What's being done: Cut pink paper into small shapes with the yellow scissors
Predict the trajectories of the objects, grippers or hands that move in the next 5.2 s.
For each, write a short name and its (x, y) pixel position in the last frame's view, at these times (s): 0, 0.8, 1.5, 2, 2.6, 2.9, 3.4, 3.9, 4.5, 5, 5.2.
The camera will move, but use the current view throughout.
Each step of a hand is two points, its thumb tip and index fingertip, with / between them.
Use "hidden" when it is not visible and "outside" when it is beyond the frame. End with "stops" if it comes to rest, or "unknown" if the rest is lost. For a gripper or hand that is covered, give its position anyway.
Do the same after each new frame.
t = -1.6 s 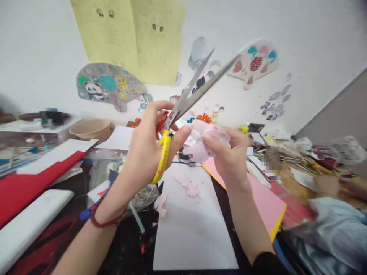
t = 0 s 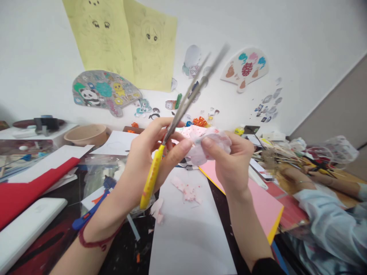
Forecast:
yellow-handled scissors: (169, 134) (162, 133) (165, 133) (151, 128) (161, 129) (159, 127) (161, 127) (155, 128) (169, 130) (174, 134) (175, 135)
pale pink paper piece: (208, 146) (197, 144) (197, 150) (197, 139) (193, 144) (189, 140) (189, 141) (185, 140) (188, 147) (198, 143) (199, 142)
left hand: (193, 141)/(184, 129) (188, 142)/(180, 125) (194, 144)/(180, 126) (188, 137)/(172, 122) (192, 144)/(178, 122) (184, 142)/(174, 122) (187, 139)/(174, 122) (184, 139)/(169, 121) (190, 145)/(180, 125) (187, 149)/(186, 132) (189, 148)/(187, 132)
right hand: (201, 139)/(206, 150) (192, 147)/(196, 150) (192, 147)/(197, 151) (195, 147)/(197, 146) (199, 145)/(198, 147) (191, 144)/(191, 133) (189, 136)/(190, 135) (180, 148)/(182, 144) (188, 151)/(187, 153) (193, 143)/(197, 146) (195, 142)/(194, 135)

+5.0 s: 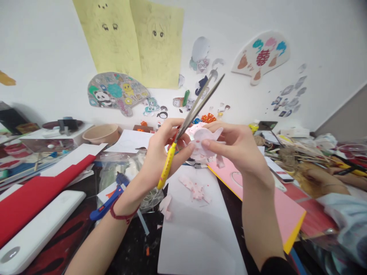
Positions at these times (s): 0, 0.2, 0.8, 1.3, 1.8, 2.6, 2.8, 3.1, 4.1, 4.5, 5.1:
yellow-handled scissors: (181, 131) (181, 132) (167, 127) (168, 129) (174, 131) (175, 130) (175, 131) (173, 133) (159, 148) (180, 156) (158, 124)
pale pink paper piece: (205, 141) (207, 139) (197, 129) (201, 129) (207, 131) (207, 136) (205, 134) (204, 135) (228, 130) (217, 140) (214, 133)
left hand: (194, 147)/(193, 129) (196, 146)/(193, 129) (189, 136)/(180, 121) (193, 137)/(181, 123) (195, 142)/(186, 126) (196, 141)/(187, 128) (196, 141)/(187, 128) (194, 139)/(185, 128) (170, 160)/(165, 144) (186, 172)/(182, 151) (176, 134)/(170, 126)
right hand: (200, 141)/(205, 143) (202, 139)/(201, 132) (207, 131)/(210, 107) (194, 139)/(195, 132) (198, 138)/(215, 145) (197, 143)/(214, 149) (195, 144)/(217, 150) (193, 146)/(229, 147) (220, 136)/(247, 144) (211, 146)/(235, 151) (207, 139)/(223, 147)

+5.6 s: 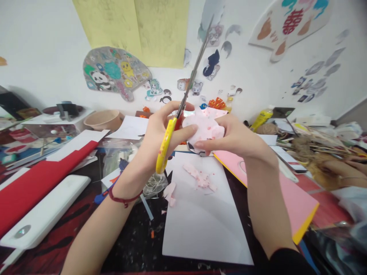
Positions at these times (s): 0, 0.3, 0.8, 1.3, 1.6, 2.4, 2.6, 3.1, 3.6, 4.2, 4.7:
yellow-handled scissors: (180, 110) (181, 111) (185, 115) (181, 114) (179, 115) (180, 115) (189, 119) (199, 129) (184, 115) stops
pale pink paper piece: (204, 128) (205, 129) (206, 127) (228, 107) (226, 121) (215, 116) (209, 123) (210, 127) (202, 125) (209, 120) (250, 99)
left hand: (198, 130)/(193, 113) (198, 131)/(193, 114) (201, 133)/(196, 116) (216, 130)/(199, 105) (209, 122)/(195, 104) (197, 125)/(193, 107) (191, 131)/(196, 109) (190, 137)/(202, 114) (195, 127)/(192, 95) (200, 121)/(190, 96) (196, 126)/(186, 99)
right hand: (191, 147)/(207, 146) (191, 144)/(202, 146) (193, 147)/(216, 146) (207, 121)/(209, 124) (202, 125)/(203, 123) (204, 123)/(204, 118) (209, 124)/(209, 99) (196, 134)/(198, 133) (199, 124)/(198, 120) (195, 118)/(197, 120) (244, 94)/(243, 99)

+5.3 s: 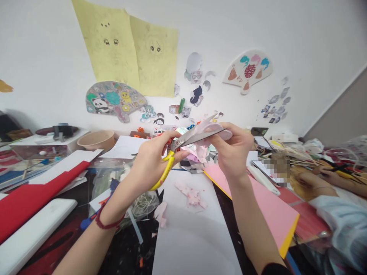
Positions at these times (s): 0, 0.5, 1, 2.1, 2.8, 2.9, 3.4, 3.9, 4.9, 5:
yellow-handled scissors: (176, 144) (178, 144) (181, 145) (182, 143) (180, 143) (181, 143) (181, 143) (182, 144) (183, 149) (183, 149)
pale pink paper piece: (214, 132) (216, 131) (220, 130) (221, 131) (214, 137) (214, 137) (216, 135) (223, 135) (223, 140) (221, 141)
left hand: (188, 150)/(180, 139) (191, 151)/(182, 144) (193, 153)/(183, 150) (189, 153)/(185, 138) (193, 151)/(185, 137) (194, 150)/(184, 138) (196, 151)/(184, 140) (195, 155)/(185, 143) (192, 158)/(185, 147) (195, 158)/(187, 147)
right hand: (203, 133)/(208, 130) (209, 128)/(212, 132) (214, 126)/(215, 131) (215, 126)/(216, 129) (207, 131)/(208, 134) (206, 131)/(208, 134) (207, 131)/(210, 133) (212, 133)/(213, 135) (213, 138)/(215, 138) (211, 140)/(212, 139)

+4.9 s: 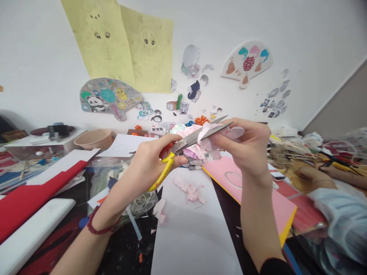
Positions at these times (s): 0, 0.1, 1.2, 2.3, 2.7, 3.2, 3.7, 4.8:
yellow-handled scissors: (179, 146) (179, 146) (174, 145) (154, 169) (160, 181) (160, 182) (159, 179) (163, 183)
pale pink paper piece: (219, 135) (217, 137) (221, 138) (181, 179) (178, 185) (178, 185) (176, 186) (180, 186)
left hand: (188, 155)/(181, 144) (190, 155)/(183, 144) (185, 156)/(178, 144) (171, 174)/(166, 163) (172, 185)/(165, 171) (169, 185)/(164, 171) (170, 186)/(164, 174) (173, 187)/(167, 175)
right hand: (209, 134)/(211, 133) (207, 136)/(208, 135) (207, 138)/(213, 142) (173, 181)/(176, 182) (168, 188)/(168, 189) (173, 187)/(175, 190) (173, 185)/(178, 192) (173, 185)/(174, 186)

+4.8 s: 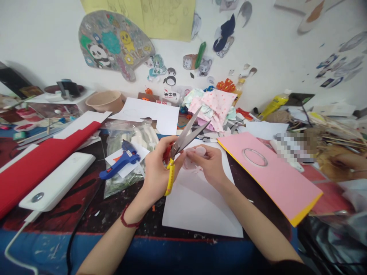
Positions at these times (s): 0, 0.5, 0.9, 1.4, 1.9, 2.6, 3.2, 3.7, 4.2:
yellow-handled scissors: (175, 150) (176, 149) (179, 150) (184, 154) stops
pale pink paper piece: (194, 154) (195, 156) (212, 147) (216, 147) (217, 146) (219, 145) (221, 145) stops
left hand: (186, 154)/(181, 142) (186, 153)/(182, 142) (195, 164)/(179, 136) (198, 161)/(184, 147) (198, 161)/(188, 150) (198, 161)/(187, 153) (197, 164)/(187, 154) (192, 165)/(185, 155) (189, 165)/(184, 157)
right hand: (186, 153)/(187, 154) (186, 154)/(186, 154) (201, 144)/(203, 147) (204, 146)/(206, 144) (205, 145)/(207, 145) (206, 145)/(208, 145) (207, 146)/(209, 146) (206, 147)/(209, 146) (206, 149)/(208, 148)

